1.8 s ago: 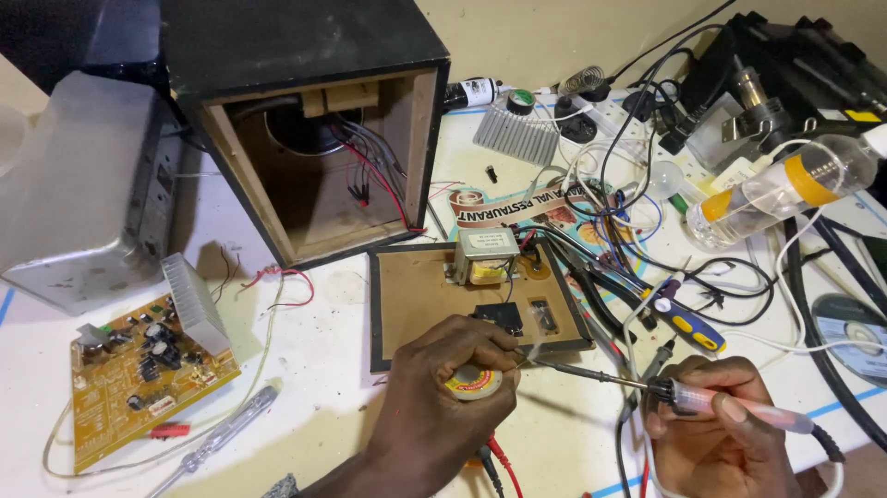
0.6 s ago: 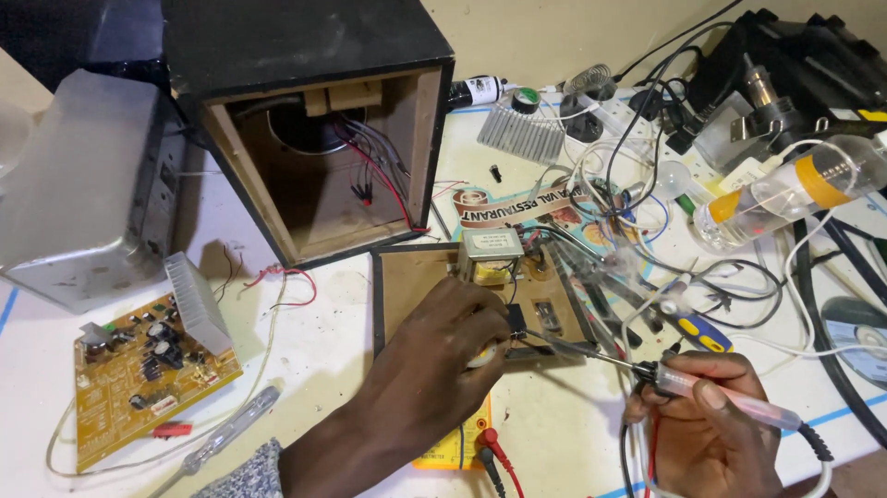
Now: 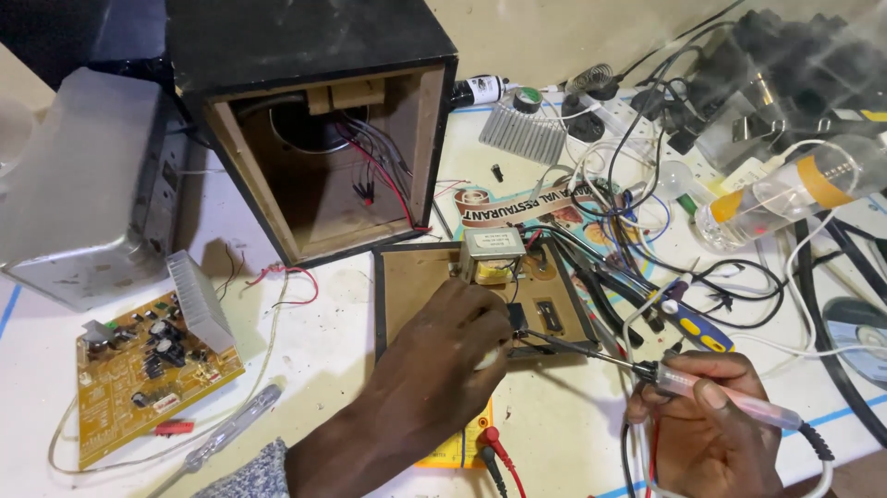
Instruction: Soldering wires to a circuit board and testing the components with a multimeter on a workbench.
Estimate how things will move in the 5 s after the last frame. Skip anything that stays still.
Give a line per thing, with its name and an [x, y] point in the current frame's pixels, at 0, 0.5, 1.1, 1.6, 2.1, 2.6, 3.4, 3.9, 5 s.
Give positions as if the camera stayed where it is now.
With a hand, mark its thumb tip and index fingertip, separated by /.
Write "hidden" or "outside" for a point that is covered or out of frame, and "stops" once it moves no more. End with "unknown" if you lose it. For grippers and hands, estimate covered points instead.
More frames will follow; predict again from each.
pink-handled soldering iron: [676, 380] [692, 380] [700, 377] [608, 320] [593, 314] [693, 400] [662, 404] [663, 405] [687, 396]
solder spool with yellow label: [486, 358] [420, 326] [344, 289] stops
thin twisted red and black wire: hidden [439, 384] [546, 335] hidden hidden hidden hidden hidden hidden
left hand: [501, 347]/[501, 347] [441, 286]/[425, 246] [513, 332]/[532, 319] [520, 321]/[530, 317] [509, 323]/[510, 323] [515, 319]/[512, 325] stops
right hand: [707, 388]/[680, 368] [726, 392]/[695, 371] [737, 388]/[708, 368] [554, 344]/[569, 317] [562, 339]/[570, 307] [719, 428]/[713, 396] [686, 420]/[683, 391] [690, 432]/[679, 405] [713, 415]/[698, 395]

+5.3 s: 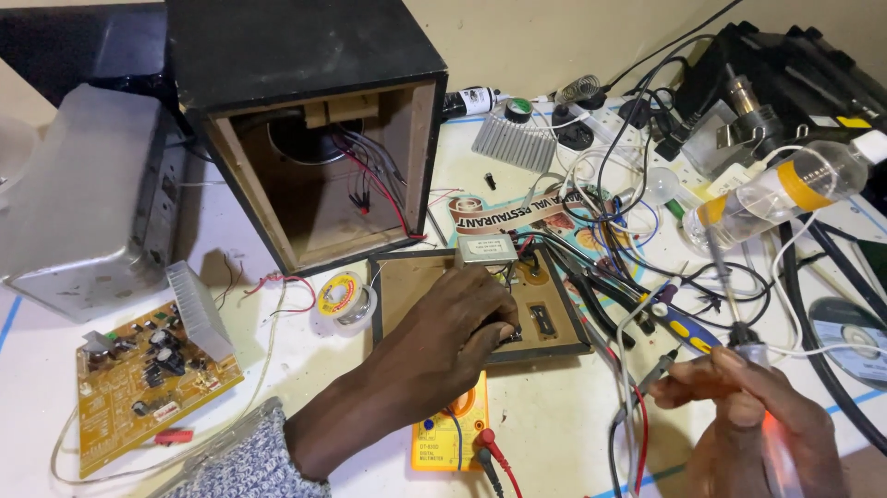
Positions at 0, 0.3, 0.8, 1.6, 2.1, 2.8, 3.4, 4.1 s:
pink-handled soldering iron: [753, 357] [608, 294] [572, 329] [571, 317] [572, 325] [568, 313] [610, 304] [659, 411]
right hand: [729, 402]/[718, 352] [556, 348]/[578, 314] [528, 355]/[545, 331] [525, 350]/[549, 318] [524, 353]/[550, 323] [526, 342]/[543, 328] [594, 332]/[580, 306] [665, 416]/[659, 396]

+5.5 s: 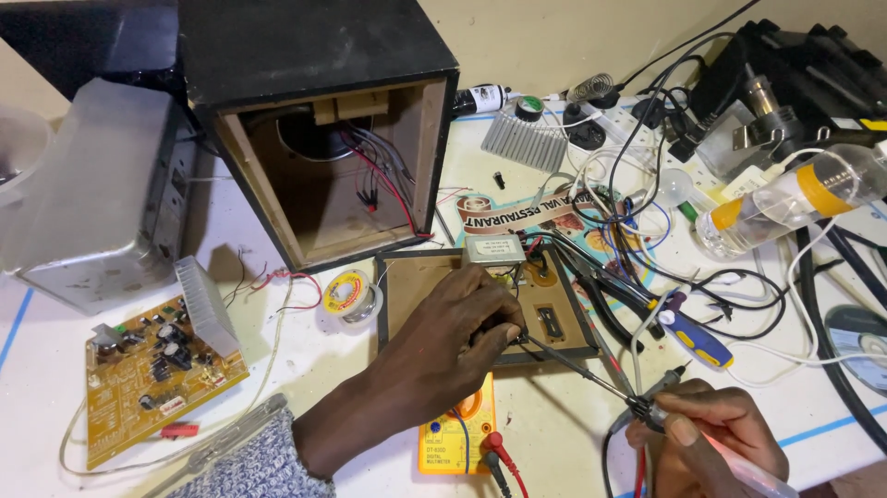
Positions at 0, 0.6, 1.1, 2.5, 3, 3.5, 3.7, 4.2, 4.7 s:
pink-handled soldering iron: [665, 421] [691, 400] [674, 275] [580, 285] [581, 277] [582, 278] [584, 278] [579, 276] [606, 174]
thin twisted red and black wire: hidden hidden hidden hidden hidden [445, 372] [445, 372] [436, 369] [471, 321]
left hand: [512, 328]/[513, 329] [513, 326]/[515, 328] [510, 328]/[514, 328] [515, 330]/[518, 324] [520, 330]/[518, 326] [427, 310]/[434, 301] [384, 331]/[380, 339] [395, 411]/[389, 412] [430, 341]/[407, 360]
right hand: [674, 422]/[671, 405] [703, 412]/[725, 393] [648, 294]/[638, 264] [538, 352]/[551, 290] [532, 364]/[548, 284] [535, 366]/[550, 282] [531, 367]/[551, 284] [534, 381]/[546, 278] [566, 199]/[569, 181]

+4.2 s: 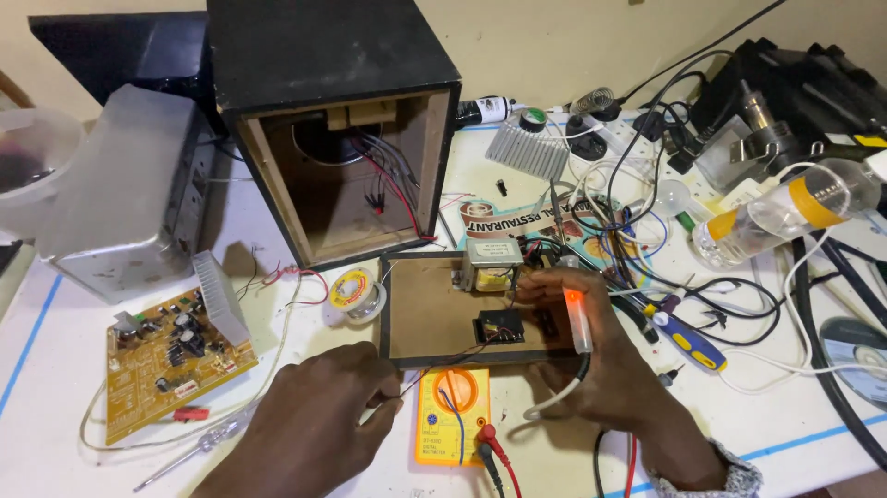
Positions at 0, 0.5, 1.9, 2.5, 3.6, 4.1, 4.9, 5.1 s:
pink-handled soldering iron: [570, 277] [592, 179] [600, 196] [612, 191] [611, 220] [603, 215] [590, 222] [672, 175]
thin twisted red and black wire: [432, 364] [463, 312] [510, 281] stops
left hand: [393, 402]/[388, 404] [425, 331]/[403, 348] [516, 253]/[518, 259] [519, 256]/[522, 254] [510, 252]/[515, 250] [511, 247]/[518, 248] [521, 257]/[535, 258] [525, 274]/[539, 275]
right hand: [526, 376]/[538, 278] [554, 202]/[558, 186] [538, 234]/[563, 204] [552, 234]/[582, 193] [541, 242]/[573, 236] [540, 245]/[573, 230] [530, 246]/[555, 247] [616, 199]/[632, 195]

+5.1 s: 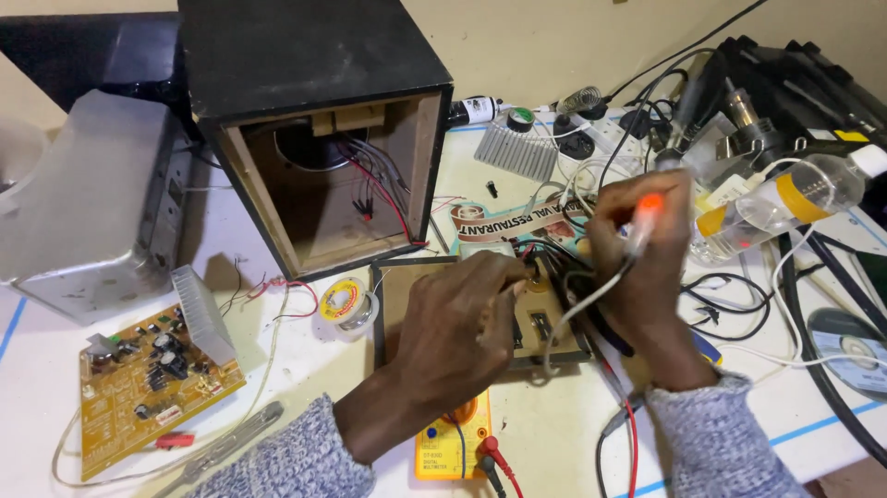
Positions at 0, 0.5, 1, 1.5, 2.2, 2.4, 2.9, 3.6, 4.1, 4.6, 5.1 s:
pink-handled soldering iron: [663, 177] [609, 210] [605, 209] [605, 212] [597, 215] [582, 219] [678, 181] [633, 209] [495, 290] [584, 257] [604, 228]
solder spool with yellow label: [346, 304] [346, 304] [346, 304] [346, 304] [346, 304] [346, 304] [346, 304] [349, 302] [333, 266] [339, 272] [416, 279]
thin twisted red and black wire: [508, 290] [509, 289] [508, 289] [510, 286] [507, 291] [508, 294] [474, 306] [429, 341] [417, 353] [481, 304] [509, 289]
left hand: [519, 282]/[534, 283] [508, 245]/[514, 246] [516, 254]/[508, 244] [511, 250]/[513, 248] [515, 254]/[521, 253] [514, 257]/[525, 260] [496, 249]/[498, 250] [361, 337]/[371, 262] [359, 281]/[360, 242] [365, 257]/[372, 264] [450, 249]/[447, 260]
right hand: [607, 201]/[624, 198] [528, 252]/[575, 232] [530, 246]/[569, 233] [529, 248]/[567, 238] [532, 250]/[565, 243] [523, 255]/[552, 245] [625, 201]/[648, 195] [577, 243]/[598, 237] [455, 336]/[483, 341] [497, 300]/[548, 295] [521, 273]/[579, 253]

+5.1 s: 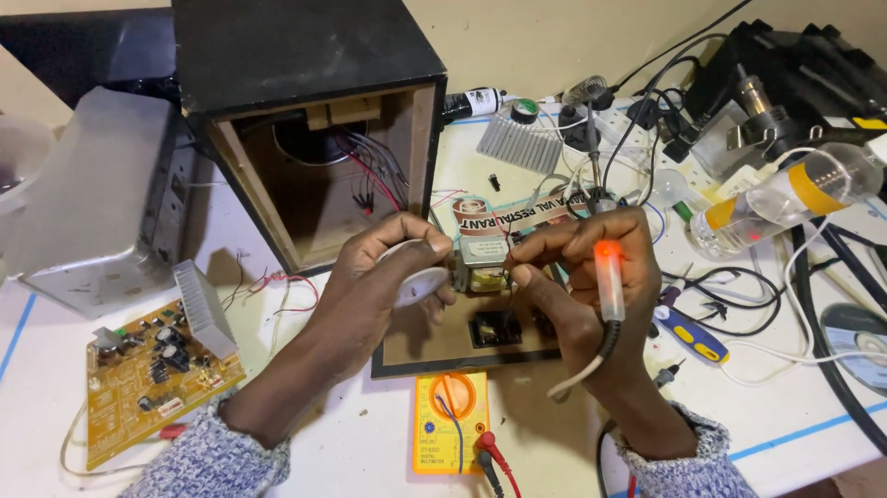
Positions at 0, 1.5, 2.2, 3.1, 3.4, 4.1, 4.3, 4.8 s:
pink-handled soldering iron: [604, 221] [617, 223] [645, 223] [679, 299] [676, 310] [667, 313] stops
solder spool with yellow label: [413, 274] [448, 272] [438, 275] [443, 289] stops
left hand: [447, 244]/[445, 255] [502, 255]/[496, 264] [481, 254]/[479, 262] [495, 280]/[495, 288] [496, 286]/[495, 290] stops
right hand: [519, 268]/[578, 247] [526, 249]/[576, 251] [680, 240]/[656, 173] [696, 301]/[682, 291] [690, 312]/[685, 303] [683, 315]/[677, 307] stops

